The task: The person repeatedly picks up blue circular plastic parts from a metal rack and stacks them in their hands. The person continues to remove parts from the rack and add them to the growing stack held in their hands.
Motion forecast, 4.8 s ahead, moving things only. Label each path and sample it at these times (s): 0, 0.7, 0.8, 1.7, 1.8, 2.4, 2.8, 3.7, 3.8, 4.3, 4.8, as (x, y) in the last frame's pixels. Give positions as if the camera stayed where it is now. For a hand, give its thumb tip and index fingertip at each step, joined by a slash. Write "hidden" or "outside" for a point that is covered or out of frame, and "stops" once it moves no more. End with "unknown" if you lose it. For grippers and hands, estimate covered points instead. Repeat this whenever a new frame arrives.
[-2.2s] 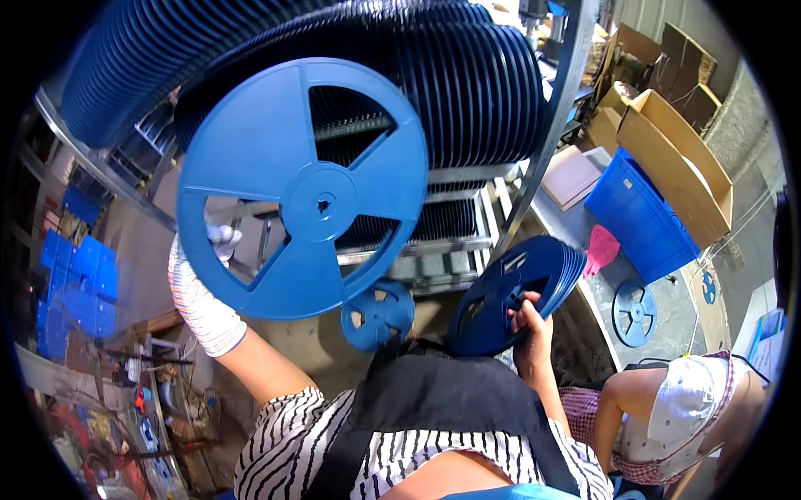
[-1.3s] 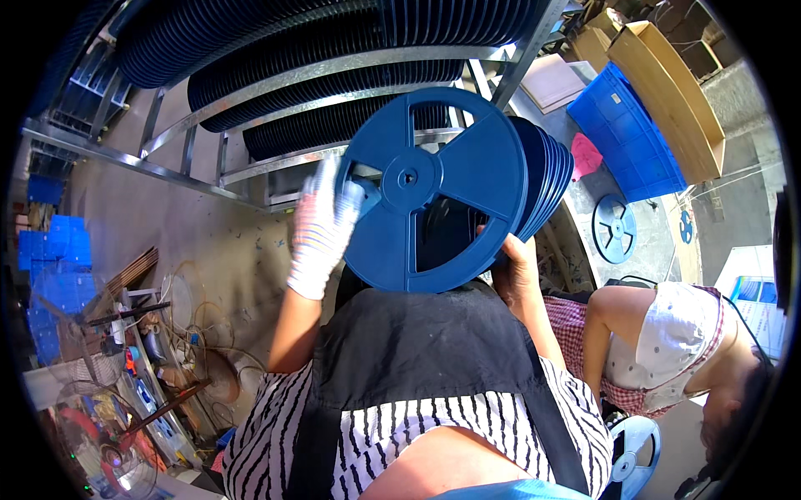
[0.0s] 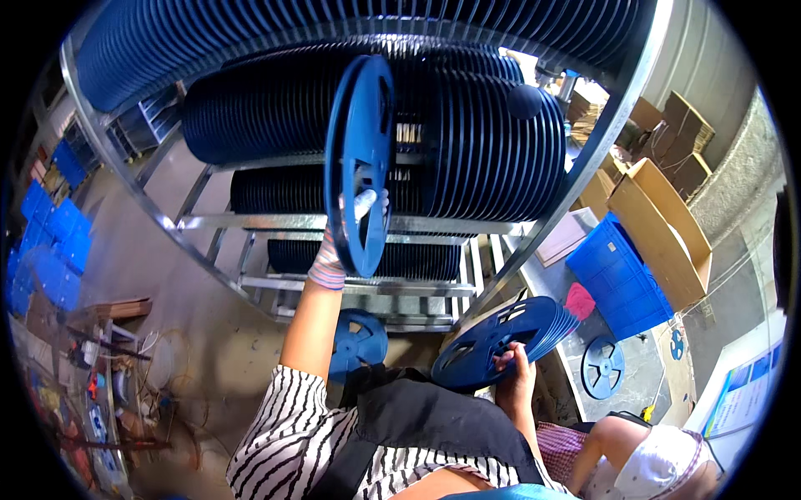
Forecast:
stack of blue plastic reels: (503, 341) (517, 343) (516, 343) (514, 345) (520, 352) stops
blue plastic reel: (360, 162) (424, 140) (422, 140) (406, 133) (419, 138) (407, 136) (412, 133) (418, 132) (418, 131) (409, 128) (414, 138)
left hand: (369, 191)/(373, 177) (426, 164)/(425, 147) (423, 164)/(421, 145) (415, 158)/(414, 143) (420, 154)/(419, 142) (407, 149)/(426, 157) (419, 154)/(430, 158) (446, 148)/(417, 108) (444, 140)/(418, 103) (426, 112)/(428, 100) (399, 151)/(423, 150)
right hand: (521, 345)/(515, 344) (529, 348)/(524, 348) (527, 346)/(523, 346) (523, 354)/(521, 352) (526, 356)/(522, 355) (526, 360)/(522, 359) (529, 365)/(525, 365) stops

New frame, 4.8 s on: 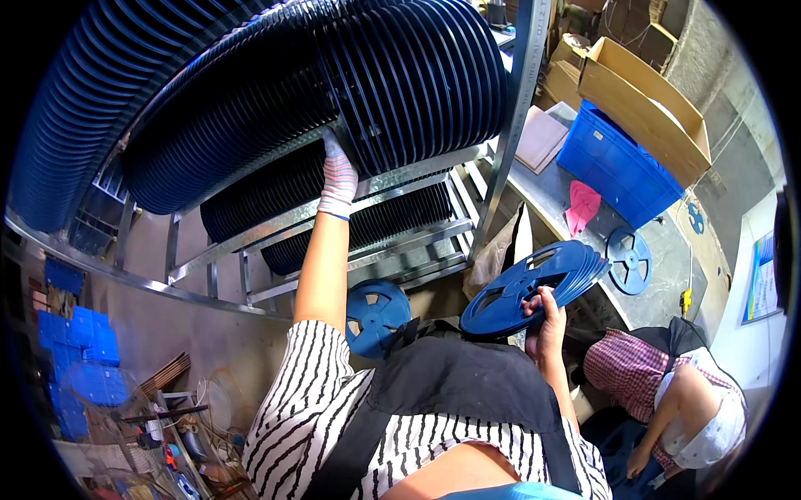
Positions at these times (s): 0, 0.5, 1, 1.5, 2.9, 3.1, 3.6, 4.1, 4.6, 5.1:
stack of blue plastic reels: (532, 287) (527, 285) (527, 291) (529, 292) (529, 295) (524, 291) (508, 287) (505, 294) (497, 332) (498, 316)
blue plastic reel: hidden hidden hidden hidden hidden hidden (506, 281) (480, 299) (351, 297) (304, 286)
left hand: (323, 124)/(353, 109) (315, 126)/(334, 106) (378, 143)/(343, 114) (352, 95)/(322, 84) (295, 156)/(314, 129) (317, 239)/(331, 211) (337, 322)/(336, 292) (473, 334)/(445, 290) (326, 323)/(377, 314) (282, 314)/(330, 294)
right hand: (545, 289)/(543, 290) (544, 285)/(540, 284) (540, 290)/(539, 291) (543, 291)/(541, 292) (558, 305)/(557, 297) (581, 322)/(577, 314) (593, 324)/(586, 320) (503, 364)/(499, 345) (527, 319)/(513, 313) (532, 304)/(520, 297)

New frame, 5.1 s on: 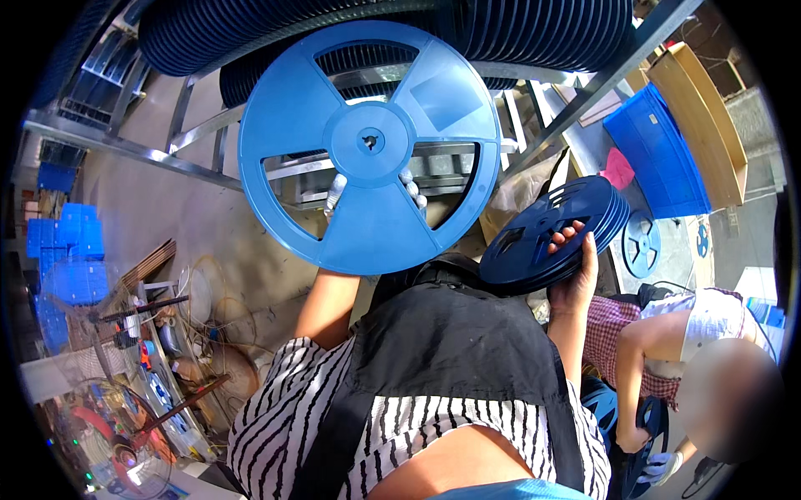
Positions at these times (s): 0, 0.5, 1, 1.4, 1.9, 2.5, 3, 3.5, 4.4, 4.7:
stack of blue plastic reels: (552, 235) (563, 235) (574, 253) (577, 248) (587, 240) (581, 241) (576, 237) (553, 243) (568, 231) (567, 233)
blue plastic reel: (370, 144) (334, 22) outside outside hidden hidden hidden hidden hidden hidden
blue plastic reel: hidden hidden hidden hidden (573, 210) (569, 200) (503, 157) (413, 105) outside outside
left hand: (334, 171)/(397, 160) (342, 47)/(374, 38) outside outside (409, 71)/(402, 47) (473, 189)/(468, 148) (458, 190)/(501, 200) (353, 156)/(419, 140) outside (423, 4)/outside
right hand: (590, 233)/(576, 223) (595, 238)/(583, 225) (594, 254)/(588, 244) (592, 261)/(589, 254) (631, 300)/(623, 266) (630, 292)/(624, 257) (594, 232)/(577, 218) (599, 229)/(582, 224) (595, 233)/(584, 228) (586, 238)/(584, 237)

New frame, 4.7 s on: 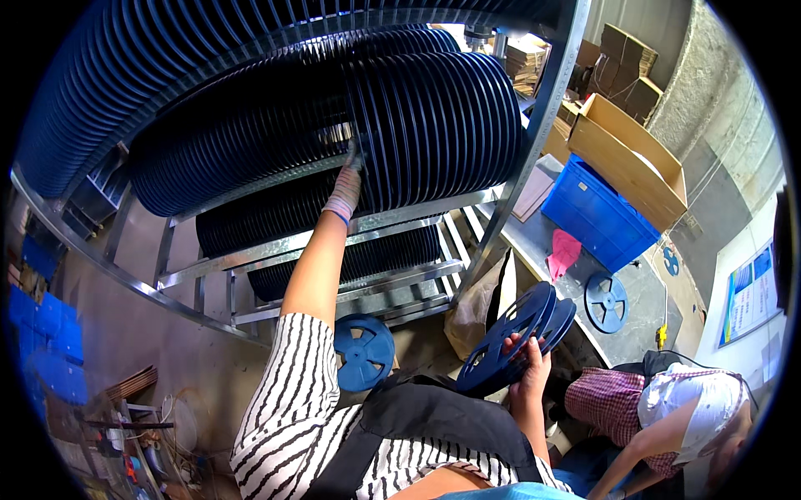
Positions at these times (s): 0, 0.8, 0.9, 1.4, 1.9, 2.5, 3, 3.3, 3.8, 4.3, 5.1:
stack of blue plastic reels: (514, 339) (506, 303) (507, 308) (513, 324) (511, 318) (486, 304) (470, 302) (468, 317) (432, 332) (349, 360) (290, 388)
left hand: (356, 152)/(365, 141) (322, 133)/(333, 121) (334, 118)/(349, 110) (338, 114)/(358, 111) (328, 113)/(342, 108) (333, 244)/(343, 227) (331, 300)/(337, 281) (429, 342)/(430, 324) (409, 353)/(431, 348) (338, 375)/(362, 365) (289, 402)/(309, 388)
right hand: (533, 337)/(532, 336) (560, 329)/(541, 318) (554, 332)/(534, 322) (546, 338)/(538, 330) (554, 335)/(537, 324) (569, 343)/(556, 318) (560, 336)/(546, 315) (496, 339)/(483, 322) (394, 356)/(387, 354) (409, 202)/(412, 187) (426, 130)/(431, 124)

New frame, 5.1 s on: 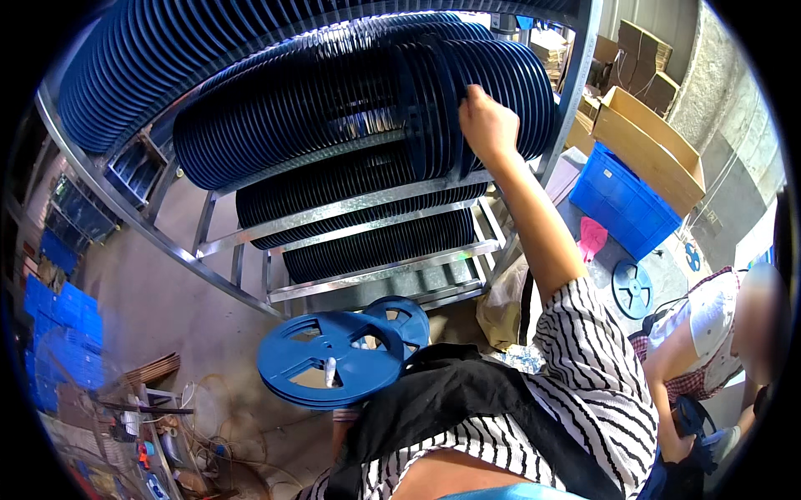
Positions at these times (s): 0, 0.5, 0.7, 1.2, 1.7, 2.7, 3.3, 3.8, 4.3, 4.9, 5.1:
stack of blue plastic reels: (330, 355) (308, 346) (299, 364) (316, 407) (324, 357) hidden hidden hidden hidden hidden hidden
blue plastic reel: (453, 107) (527, 286) (491, 300) (408, 328) stops
blue plastic reel: hidden hidden hidden hidden hidden (479, 219) (530, 175) (521, 156) (523, 150) (539, 157) (531, 151)
blue plastic reel: hidden hidden hidden hidden hidden (323, 339) (326, 327) (330, 339) (341, 331) (347, 323) (338, 280)
left hand: (329, 368)/(350, 355) (308, 351)/(328, 336) (302, 364)/(320, 350) (317, 415)/(331, 401) (322, 368)/(348, 352) (315, 350)/(342, 340) (327, 336)/(354, 325) (334, 347)/(358, 334) (343, 340)/(367, 327) (354, 329)/(376, 313) (366, 300)/(386, 274)
right hand: (469, 100)/(472, 96) (585, 249)/(582, 234) (521, 274)/(521, 267) (442, 332)/(442, 328) (413, 354)/(406, 334) (554, 251)/(545, 254) (599, 211)/(586, 212) (597, 177)/(582, 181) (607, 164)/(588, 171) (628, 201)/(603, 197) (624, 189)/(599, 188)

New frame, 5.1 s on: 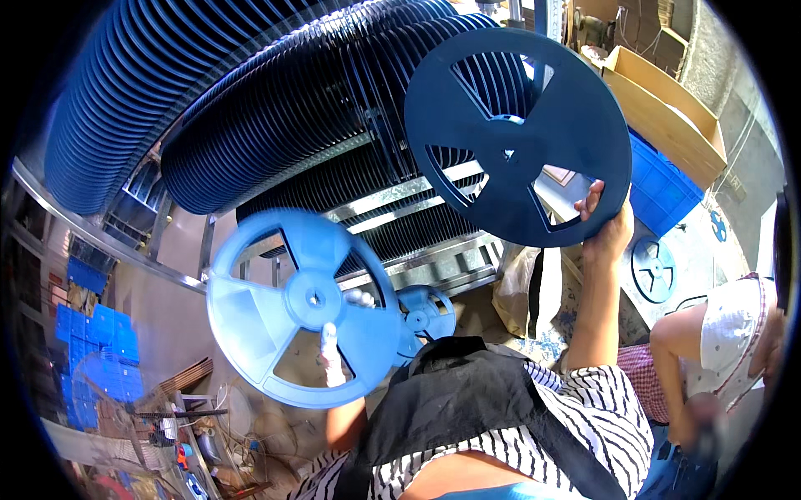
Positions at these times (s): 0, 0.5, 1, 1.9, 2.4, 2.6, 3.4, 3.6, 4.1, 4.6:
blue plastic reel: (514, 145) (502, 151) (460, 134) (372, 99) (375, 107) (374, 106) hidden hidden hidden hidden
blue plastic reel: (309, 304) (337, 215) (338, 204) (283, 298) (286, 322) (287, 326) (289, 248) (284, 230) (359, 121) (367, 115)
left hand: (333, 324)/(360, 292) (377, 257)/(400, 210) (386, 241)/(387, 197) (314, 323)/(331, 286) (311, 342)/(330, 310) (310, 341)/(331, 310) (268, 279)/(316, 234) (277, 249)/(322, 208) (368, 129)/(368, 117) (379, 133)/(391, 128)
right hand: (635, 187)/(603, 186) (615, 217)/(579, 210) (531, 213)/(508, 197) (374, 183)/(369, 144) (388, 176)/(376, 147) (396, 201)/(387, 168) (480, 300)/(480, 286) (487, 301)/(486, 289) (518, 292)/(520, 281) (523, 312)/(528, 302)

